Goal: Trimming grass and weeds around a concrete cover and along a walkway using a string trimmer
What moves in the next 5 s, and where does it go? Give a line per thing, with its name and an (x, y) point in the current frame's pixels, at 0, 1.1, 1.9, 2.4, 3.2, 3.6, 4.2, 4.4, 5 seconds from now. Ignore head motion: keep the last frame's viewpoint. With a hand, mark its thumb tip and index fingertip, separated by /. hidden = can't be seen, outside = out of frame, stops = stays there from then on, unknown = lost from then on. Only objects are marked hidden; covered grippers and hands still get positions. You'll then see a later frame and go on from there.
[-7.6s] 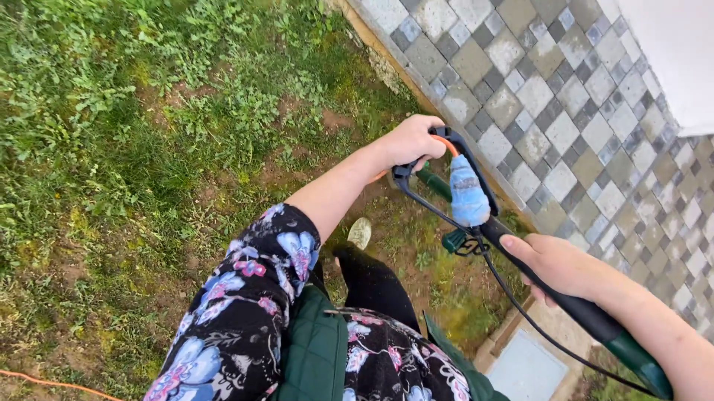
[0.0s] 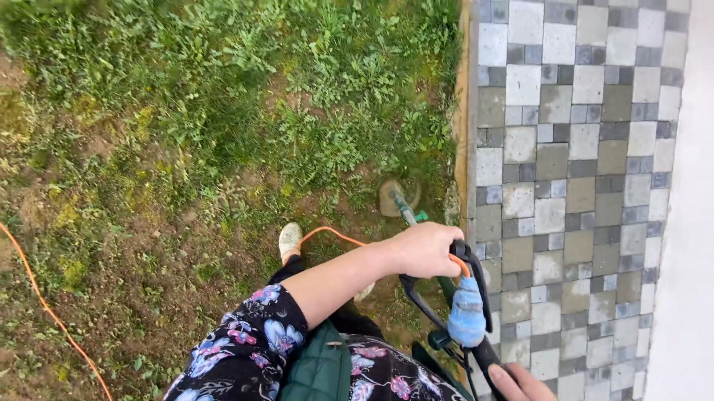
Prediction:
green and black corded string trimmer: (463, 312) (464, 293) (387, 296) (307, 265) (320, 270) (196, 224) (75, 221) (114, 215) (175, 196)
left hand: (457, 272)/(451, 261) (407, 247)/(410, 235) (323, 270)/(329, 251) (222, 233)/(230, 217) (242, 224)/(247, 185) (84, 205)/(97, 187) outside outside/(11, 179) (74, 178)/(81, 164)
right hand: (487, 360)/(490, 383) (499, 301)/(539, 334) (425, 306)/(456, 313) (341, 269)/(389, 270) (363, 281)/(402, 303) (228, 217)/(289, 211) (85, 210)/(172, 189) (126, 205)/(214, 188) (194, 191)/(269, 186)

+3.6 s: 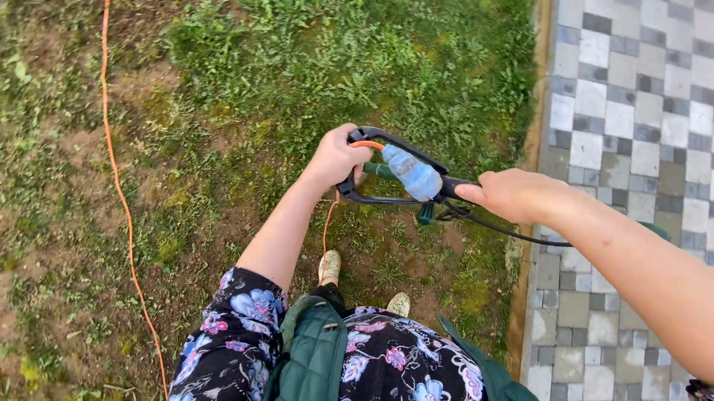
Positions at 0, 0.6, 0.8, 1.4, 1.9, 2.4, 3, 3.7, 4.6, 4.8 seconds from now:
green and black corded string trimmer: (430, 186) (356, 168) (383, 168) (424, 163) (332, 157) (361, 136) (506, 136) (425, 94) (346, 60) (391, 67)
left hand: (365, 158)/(368, 149) (286, 150)/(287, 143) (315, 145)/(319, 134) (359, 140)/(359, 133) (260, 159)/(258, 149) (291, 137)/(287, 128) (455, 98)/(459, 91) (368, 54)/(366, 52) (278, 29)/(282, 24) (326, 28)/(332, 22)
right hand: (461, 183)/(486, 191) (378, 159)/(413, 159) (407, 160)/(443, 163) (449, 158)/(486, 166) (347, 142)/(379, 135) (382, 120)/(407, 118) (574, 156)/(551, 154) (467, 108)/(491, 119) (374, 48)/(413, 61) (458, 74)/(439, 81)

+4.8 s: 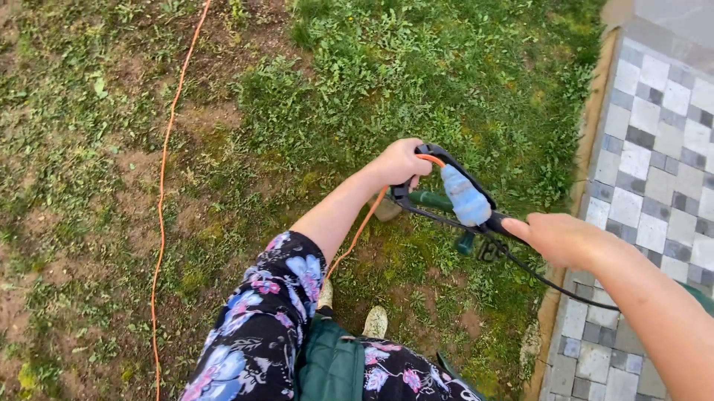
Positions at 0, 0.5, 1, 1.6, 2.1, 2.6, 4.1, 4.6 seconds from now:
green and black corded string trimmer: (476, 213) (486, 221) (372, 184) (240, 206) (194, 188) (219, 95) (208, 55) (348, 21)
left hand: (424, 171)/(429, 163) (439, 175)/(441, 169) (308, 161)/(310, 155) (170, 215)/(170, 206) (123, 220)/(118, 212) (161, 128)/(155, 119) (146, 73)/(145, 69) (286, 5)/(294, 2)
right hand: (540, 235)/(516, 229) (540, 244)/(527, 241) (400, 173)/(428, 175) (245, 188)/(286, 178) (197, 169)/(241, 157) (215, 67)/(265, 62) (205, 22)/(254, 29) (368, 9)/(406, 24)

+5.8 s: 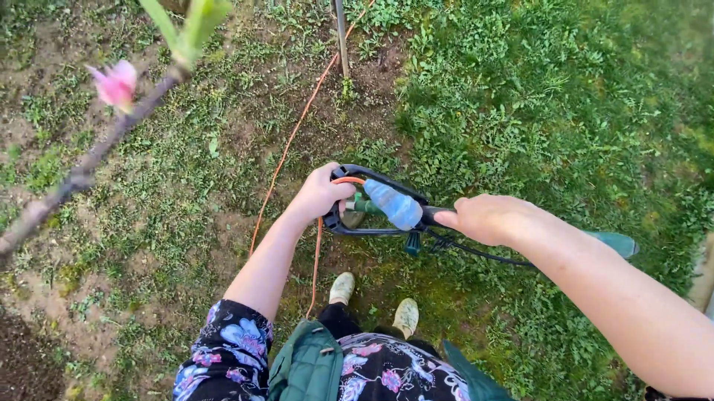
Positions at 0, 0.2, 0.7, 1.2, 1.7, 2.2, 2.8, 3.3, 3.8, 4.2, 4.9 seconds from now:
green and black corded string trimmer: (411, 214) (404, 203) (465, 200) (449, 205) (371, 208) (404, 196) (501, 153) (497, 130) (424, 123) (402, 109) (496, 117)
left hand: (354, 190)/(351, 182) (347, 176)/(346, 171) (412, 161)/(413, 155) (391, 173)/(391, 166) (310, 193)/(308, 186) (346, 171)/(345, 165) (437, 132)/(438, 126) (438, 115)/(439, 108) (365, 117)/(363, 111) (342, 101)/(340, 93) (434, 112)/(435, 103)
right hand: (435, 212)/(463, 215) (428, 199)/(457, 203) (492, 198)/(520, 211) (475, 199)/(505, 210) (391, 199)/(420, 206) (427, 186)/(456, 195) (529, 150)/(551, 156) (529, 127)/(556, 131) (453, 106)/(480, 115) (428, 91)/(455, 100) (525, 103)/(561, 115)

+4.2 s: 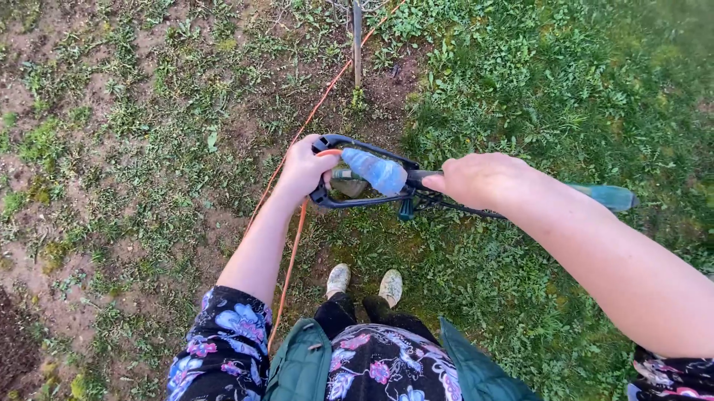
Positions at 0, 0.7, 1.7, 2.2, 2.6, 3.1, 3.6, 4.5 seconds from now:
green and black corded string trimmer: (397, 179) (495, 200) (445, 217) (542, 273) (597, 338) (555, 329) (439, 312) outside
left hand: (336, 158)/(335, 147) (432, 178)/(435, 166) (388, 186)/(388, 181) (483, 230)/(485, 220) (533, 290)/(535, 270) (491, 285)/(498, 271) (380, 276)/(381, 261) (489, 400)/(495, 386)
right hand: (424, 175)/(454, 180) (527, 200)/(563, 215) (475, 222)/(503, 237) (580, 287)/(614, 305) (638, 360)/(668, 373) (594, 350)/(622, 363) (474, 325)/(501, 329) outside

